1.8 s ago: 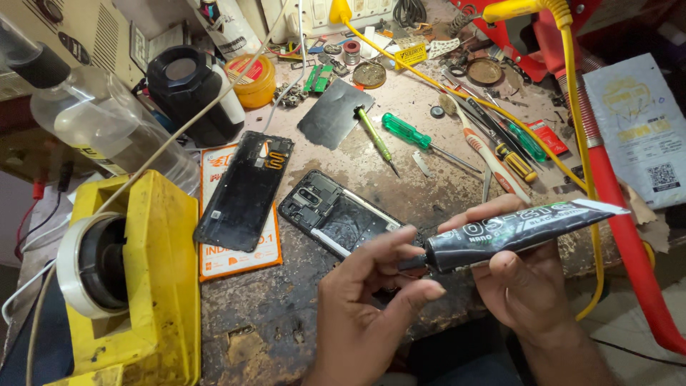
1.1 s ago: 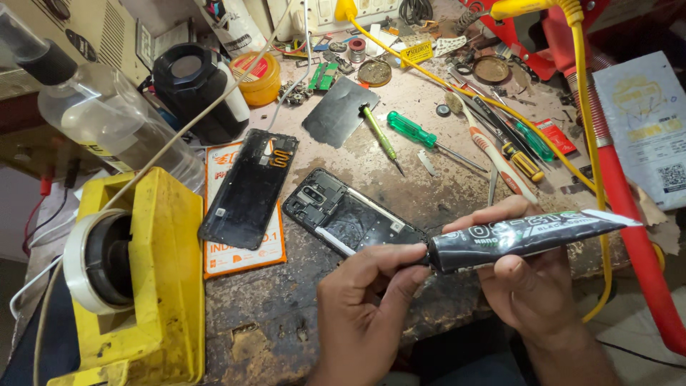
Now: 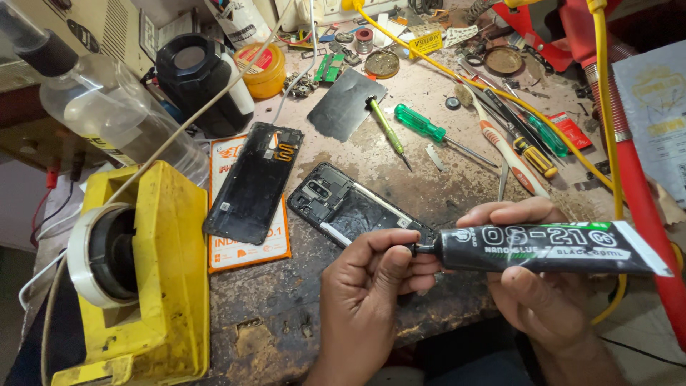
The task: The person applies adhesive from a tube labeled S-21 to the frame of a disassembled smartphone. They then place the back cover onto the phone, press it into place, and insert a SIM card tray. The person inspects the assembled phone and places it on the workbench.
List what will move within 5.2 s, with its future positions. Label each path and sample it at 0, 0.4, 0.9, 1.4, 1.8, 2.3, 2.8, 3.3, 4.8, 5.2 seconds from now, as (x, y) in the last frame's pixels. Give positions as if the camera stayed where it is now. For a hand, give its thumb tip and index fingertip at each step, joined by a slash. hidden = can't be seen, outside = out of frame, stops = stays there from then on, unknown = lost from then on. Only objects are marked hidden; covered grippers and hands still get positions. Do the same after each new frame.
black OS-21 glue tube: (541, 248) (544, 246) (551, 246) (551, 244) (542, 239) (544, 240) (539, 240) (520, 284) (490, 142) (490, 142)
dark phone back cover: (253, 183) (253, 183) (253, 183) (253, 183) (253, 183) (253, 183) (253, 183) (253, 183) hidden (356, 176)
left hand: (401, 250)/(416, 239) (393, 243)/(415, 240) (392, 245)/(414, 237) (402, 250)/(416, 237) (432, 274)/(430, 242) (438, 271)/(437, 249) (451, 269)/(422, 234) (408, 270)/(410, 275) (356, 226)/(347, 187) (304, 218)/(310, 232)
right hand: (515, 274)/(503, 221) (517, 268)/(504, 217) (527, 270)/(513, 220) (522, 269)/(510, 218) (517, 265)/(508, 232) (520, 266)/(510, 224) (525, 265)/(511, 224) (571, 312)/(586, 254) (440, 194)/(432, 129) (396, 212)/(377, 178)

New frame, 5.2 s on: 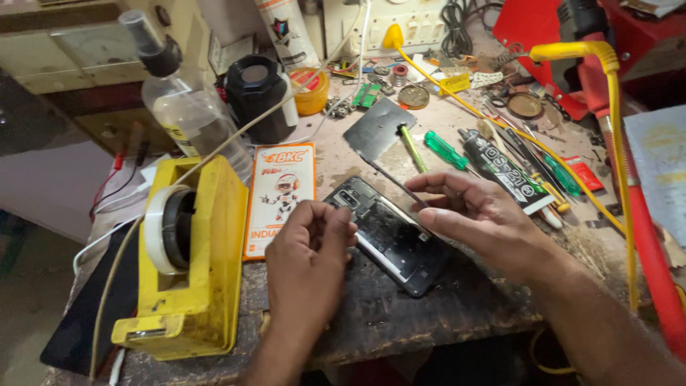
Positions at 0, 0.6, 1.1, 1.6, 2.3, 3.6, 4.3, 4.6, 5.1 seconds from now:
dark phone back cover: (394, 182) (415, 212) (415, 219) (407, 212) (384, 166) (441, 162) (391, 181) (389, 209) (409, 208)
smartphone body: (388, 235) (388, 235) (388, 235) (388, 235) (388, 235) (388, 235) (406, 230) (399, 238) (392, 235)
left hand: (344, 213)/(347, 228) (350, 186)/(339, 154) (363, 195)/(344, 158) (358, 193)/(350, 164) (348, 177)/(343, 166) (336, 230)/(297, 164) (413, 253)/(355, 183) (364, 218)/(372, 180) (377, 204)/(391, 184)
right hand: (424, 219)/(408, 190) (434, 184)/(413, 175) (413, 177)/(408, 167) (425, 169)/(421, 155) (445, 171)/(439, 149) (442, 135)/(439, 127) (414, 198)/(416, 200) (410, 229)/(409, 227) (404, 234)/(413, 228)

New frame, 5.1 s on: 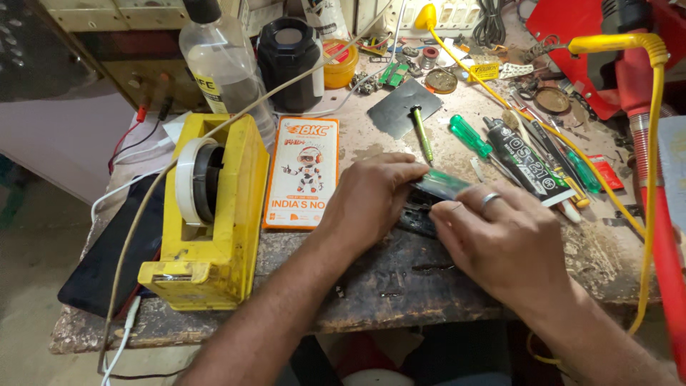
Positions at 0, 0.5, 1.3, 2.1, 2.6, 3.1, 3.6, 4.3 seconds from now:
dark phone back cover: (450, 188) (460, 186) (450, 183) (451, 184) (455, 188) (457, 185) (442, 199) (454, 207)
smartphone body: (420, 218) (420, 218) (413, 216) (415, 215) (411, 216) (417, 217) (431, 223) (453, 230)
left hand: (409, 183)/(426, 164) (391, 199)/(425, 177) (380, 228)/(392, 205) (396, 230)/(389, 172) stops
right hand: (436, 215)/(446, 210) (424, 230)/(427, 218) (441, 237)/(417, 218) (457, 239)/(421, 220) (446, 253)/(414, 227) (451, 243)/(421, 225) (451, 231)/(426, 204) (465, 244)/(458, 189)

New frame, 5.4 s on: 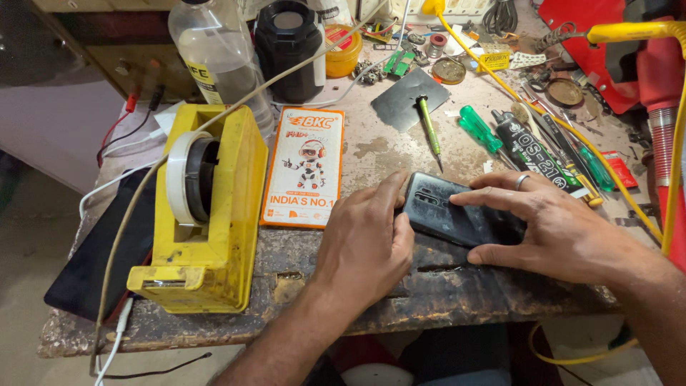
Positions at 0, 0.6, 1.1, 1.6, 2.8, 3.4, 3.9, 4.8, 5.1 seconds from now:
dark phone back cover: (463, 214) (473, 195) (456, 168) (464, 151) (479, 117) (475, 141) (459, 166) (459, 161) (459, 154)
smartphone body: (463, 222) (473, 198) (456, 168) (464, 151) (479, 117) (475, 141) (459, 166) (459, 161) (459, 154)
left hand: (403, 219)/(402, 171) (426, 180)/(413, 158) (424, 120)/(430, 116) (449, 73)/(466, 89) (490, 68)/(485, 69) (493, 87)/(483, 72) (458, 79)/(468, 98) (465, 85)/(471, 107) (441, 69)/(462, 101)
right hand: (475, 264)/(453, 203) (468, 243)/(484, 153) (478, 140)/(483, 103) (505, 93)/(494, 84) (514, 96)/(508, 78) (521, 84)/(505, 73) (522, 94)/(485, 99) (487, 117)/(471, 101) (489, 119)/(469, 109)

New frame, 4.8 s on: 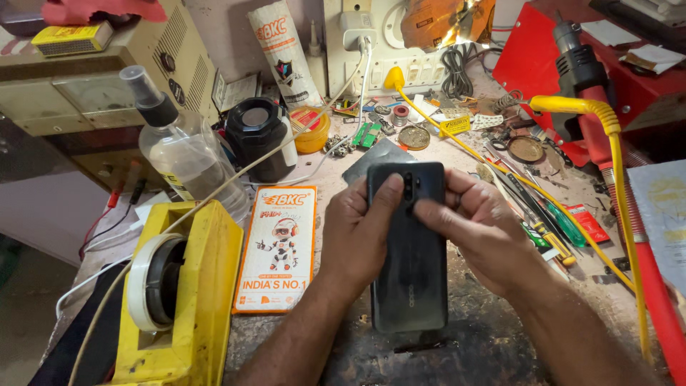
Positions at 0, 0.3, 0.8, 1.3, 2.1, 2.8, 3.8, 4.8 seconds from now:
dark phone back cover: (408, 247) (407, 240) (408, 210) (400, 184) (408, 164) (399, 157) (421, 223) (408, 211)
smartphone body: (408, 247) (407, 240) (408, 210) (400, 184) (408, 164) (399, 157) (417, 223) (408, 211)
left hand: (399, 180)/(412, 194) (375, 168)/(403, 189) (400, 186)/(399, 204) (410, 194)/(409, 195) (401, 196)/(408, 189) (414, 213)/(395, 169) (412, 212)/(395, 220) (375, 176)/(386, 155)
right hand: (427, 204)/(414, 186) (428, 205)/(412, 194) (442, 186)/(420, 195) (429, 208)/(410, 187) (445, 204)/(419, 166) (439, 218)/(421, 164) (429, 207)/(409, 172) (413, 225)/(424, 161)

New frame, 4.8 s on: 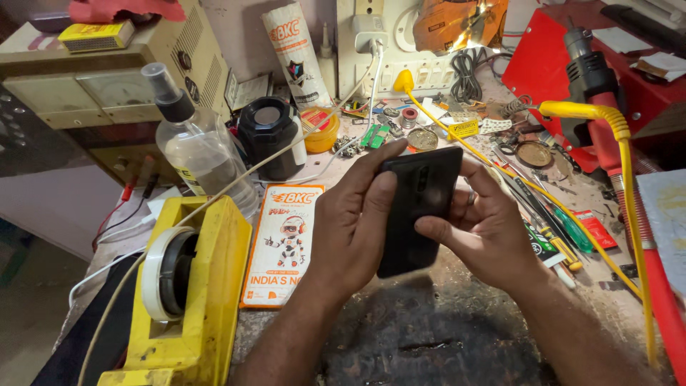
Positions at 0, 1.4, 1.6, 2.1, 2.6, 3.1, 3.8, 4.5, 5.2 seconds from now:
dark phone back cover: (417, 212) (417, 215) (419, 215) (416, 212) (416, 209) (408, 204) (409, 187) (415, 197) (409, 178)
smartphone body: (417, 212) (417, 215) (419, 215) (416, 212) (416, 209) (408, 204) (409, 187) (415, 197) (407, 178)
left hand: (387, 176)/(398, 156) (410, 184)/(413, 170) (411, 185)/(413, 169) (398, 179)/(409, 165) (398, 202)/(407, 182) (395, 222)/(402, 195) (406, 211)/(388, 168) (411, 213)/(410, 192) (435, 216)/(385, 143)
right hand: (422, 227)/(434, 163) (435, 180)/(430, 168) (461, 167)/(435, 161) (462, 169)/(439, 164) (451, 192)/(444, 178) (437, 229)/(432, 214) (448, 209)/(433, 223) (439, 213)/(420, 208) (420, 257)/(418, 189)

